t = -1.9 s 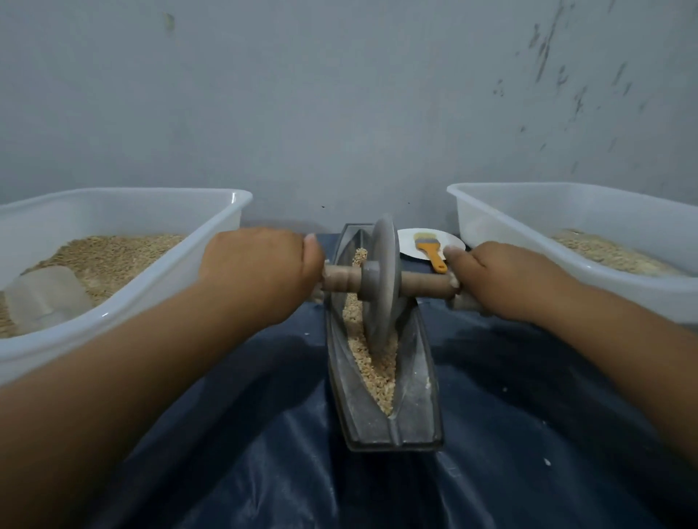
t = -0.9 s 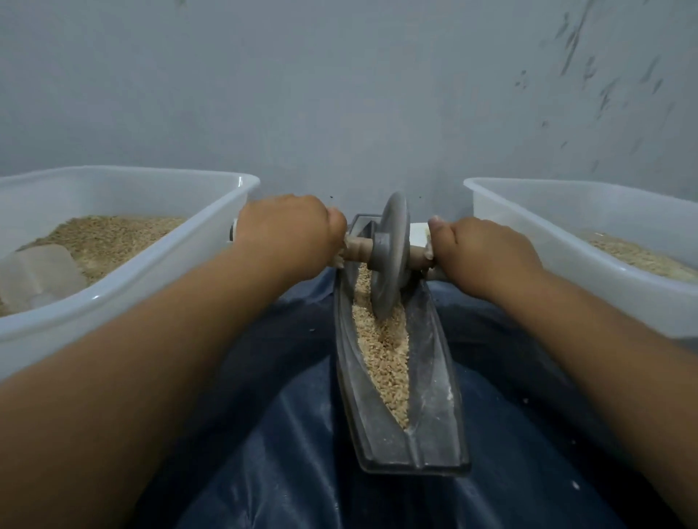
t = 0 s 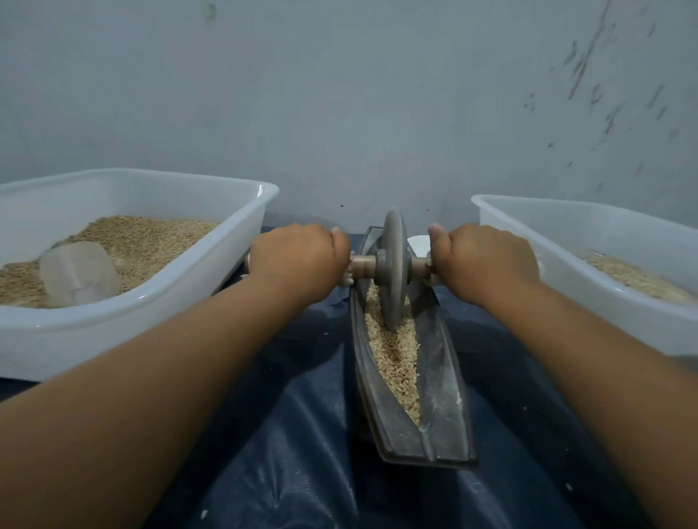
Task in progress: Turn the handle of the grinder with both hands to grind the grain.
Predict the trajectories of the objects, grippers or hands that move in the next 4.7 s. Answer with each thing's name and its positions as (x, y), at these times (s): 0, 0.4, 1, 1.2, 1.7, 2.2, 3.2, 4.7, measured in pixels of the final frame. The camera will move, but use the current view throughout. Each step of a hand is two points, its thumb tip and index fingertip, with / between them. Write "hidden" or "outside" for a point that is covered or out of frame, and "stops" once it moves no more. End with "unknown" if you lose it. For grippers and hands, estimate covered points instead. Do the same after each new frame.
metal grinding wheel with axle handles: (394, 268) (408, 290) (408, 297) (396, 257) (394, 289) (405, 294) (410, 307) (400, 264)
left hand: (315, 258)/(332, 217) (317, 267)/(344, 227) (322, 273)/(338, 231) (322, 240)/(332, 206) (310, 290)/(329, 244) (319, 263)/(305, 255) (335, 255)/(293, 291) (330, 247)/(332, 224)
right hand: (434, 220)/(453, 267) (459, 250)/(452, 271) (465, 255)/(464, 273) (439, 216)/(456, 259) (439, 238)/(470, 285) (472, 256)/(489, 276) (485, 257)/(508, 321) (466, 230)/(479, 272)

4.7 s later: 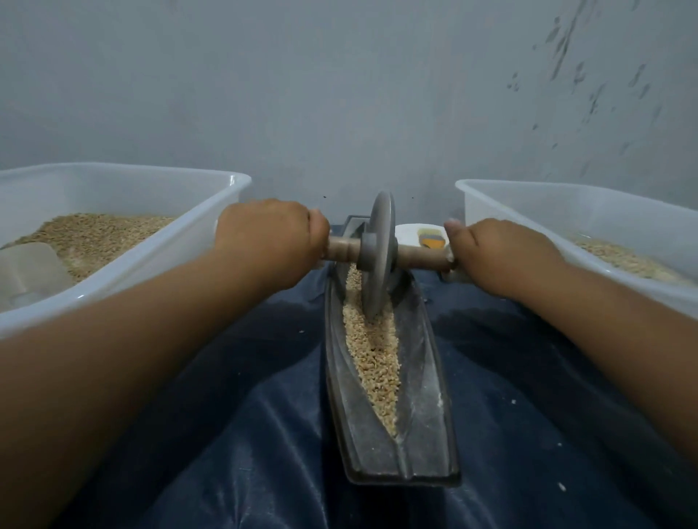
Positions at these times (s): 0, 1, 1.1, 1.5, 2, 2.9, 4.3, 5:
metal grinding wheel with axle handles: (380, 253) (381, 251) (388, 275) (388, 302) (372, 249) (371, 237) (384, 296) (379, 264)
left hand: (304, 238)/(305, 213) (311, 230)/(307, 232) (314, 233)/(304, 250) (314, 246)/(281, 279) (301, 241)/(310, 205) (307, 220)/(307, 202) (262, 300)/(281, 249) (299, 246)/(314, 205)
right hand: (448, 215)/(463, 259) (424, 216)/(443, 262) (434, 235)/(457, 291) (451, 233)/(473, 296) (419, 207)/(443, 251) (414, 196)/(429, 235) (444, 240)/(477, 291) (437, 218)/(442, 259)

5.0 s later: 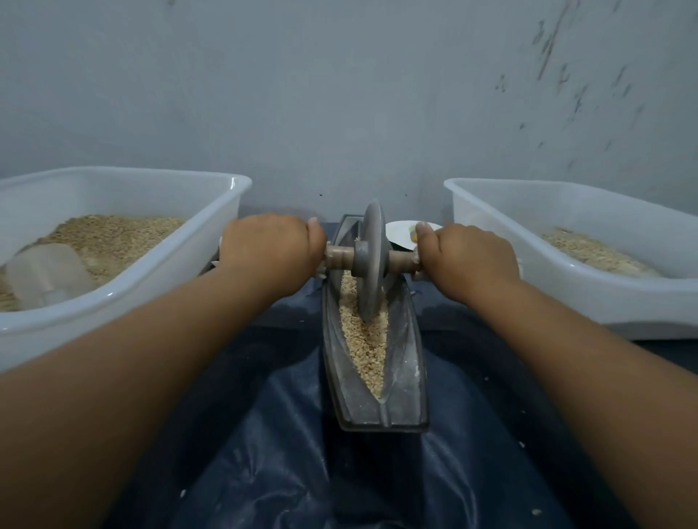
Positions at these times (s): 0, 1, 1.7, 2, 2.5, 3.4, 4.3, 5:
metal grinding wheel with axle handles: (371, 260) (382, 296) (368, 275) (378, 307) (363, 249) (371, 249) (391, 307) (371, 240)
left hand: (297, 245)/(311, 207) (308, 231)/(277, 267) (299, 233)/(284, 267) (290, 254)/(265, 310) (298, 222)/(300, 207) (320, 204)/(315, 210) (313, 233)/(281, 279) (315, 196)/(303, 205)
right hand: (422, 218)/(428, 255) (438, 250)/(468, 311) (424, 233)/(446, 284) (438, 252)/(487, 320) (415, 206)/(423, 245) (422, 212)/(427, 256) (454, 263)/(482, 330) (423, 200)/(424, 241)

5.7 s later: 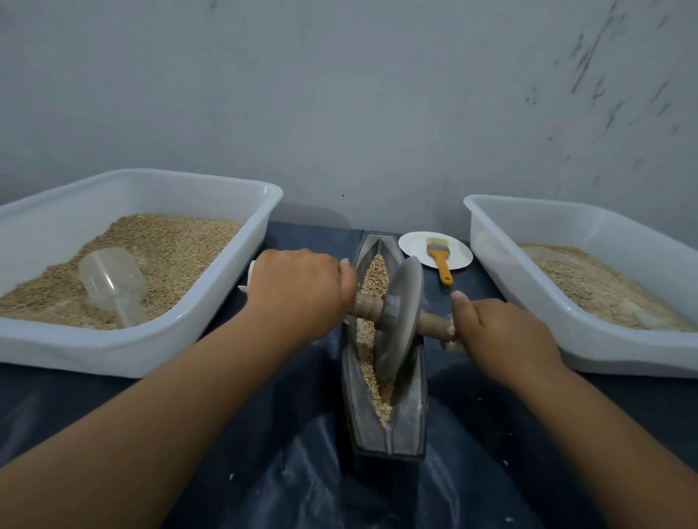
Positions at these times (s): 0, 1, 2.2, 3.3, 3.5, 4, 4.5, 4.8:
metal grinding wheel with axle handles: (399, 317) (390, 265) (381, 301) (391, 320) (398, 341) (393, 281) (401, 340) (388, 301)
left hand: (346, 261)/(325, 278) (346, 226)/(327, 251) (326, 269)/(306, 298) (327, 271)/(307, 305) (328, 283)/(300, 326) (332, 247)/(333, 228) (329, 280)/(301, 322) (331, 246)/(310, 271)
right hand: (454, 289)/(465, 340) (443, 238)/(445, 274) (417, 261)/(444, 297) (436, 280)/(454, 329) (448, 302)/(471, 360) (437, 251)/(438, 289) (456, 307)/(477, 366) (436, 266)/(451, 310)

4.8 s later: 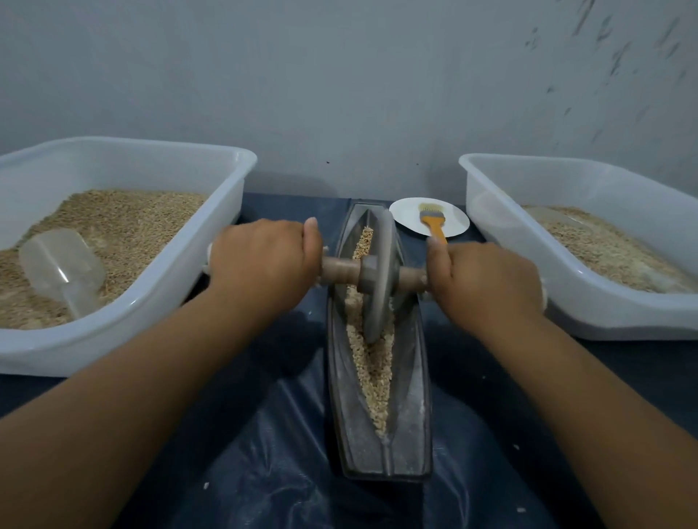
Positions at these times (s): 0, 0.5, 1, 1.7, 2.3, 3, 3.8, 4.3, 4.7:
metal grinding wheel with axle handles: (380, 275) (375, 277) (380, 305) (385, 320) (388, 281) (386, 297) (379, 283) (380, 325) (377, 251)
left hand: (311, 215)/(289, 245) (306, 244)/(299, 240) (299, 251)/(285, 283) (301, 266)/(272, 312) (315, 233)/(313, 226) (318, 230)/(291, 279) (300, 255)/(307, 227) (288, 298)/(271, 320) (310, 223)/(309, 203)
right hand: (433, 233)/(450, 282) (429, 233)/(446, 280) (437, 249)/(459, 305) (445, 264)/(481, 322) (450, 243)/(454, 291) (450, 255)/(471, 310) (447, 238)/(456, 289) (446, 266)/(479, 320) (439, 212)/(449, 254)

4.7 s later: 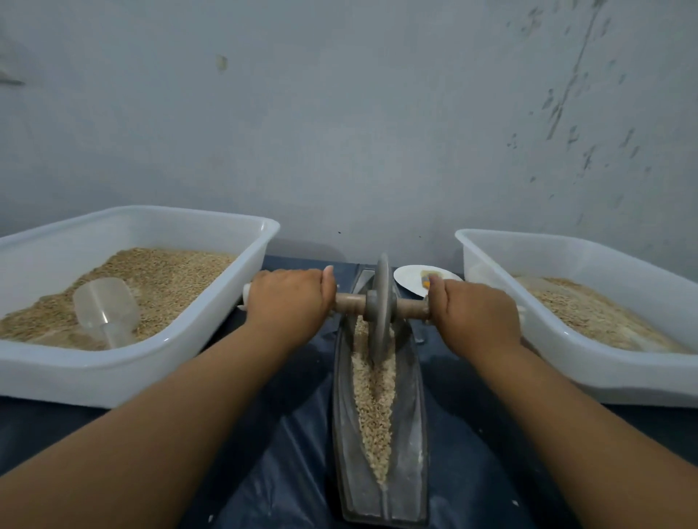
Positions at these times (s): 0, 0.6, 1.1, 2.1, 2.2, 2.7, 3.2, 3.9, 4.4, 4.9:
metal grinding wheel with axle handles: (381, 307) (384, 380) (380, 301) (388, 361) (385, 344) (379, 321) (385, 375) (380, 358) (376, 325) (382, 368)
left hand: (323, 279)/(323, 263) (306, 329)/(277, 375) (319, 285)/(325, 251) (326, 327)/(311, 328) (326, 311)/(317, 305) (306, 314)/(323, 266) (309, 317)/(280, 361) (307, 337)/(301, 326) (297, 316)/(307, 274) (304, 322)/(280, 362)
right hand: (434, 275)/(445, 312) (466, 335)/(486, 388) (437, 271)/(439, 291) (454, 316)/(471, 373) (452, 313)/(461, 360) (439, 285)/(444, 317) (453, 325)/(481, 383) (450, 320)/(467, 367) (436, 285)/(449, 326) (449, 320)/(471, 371)

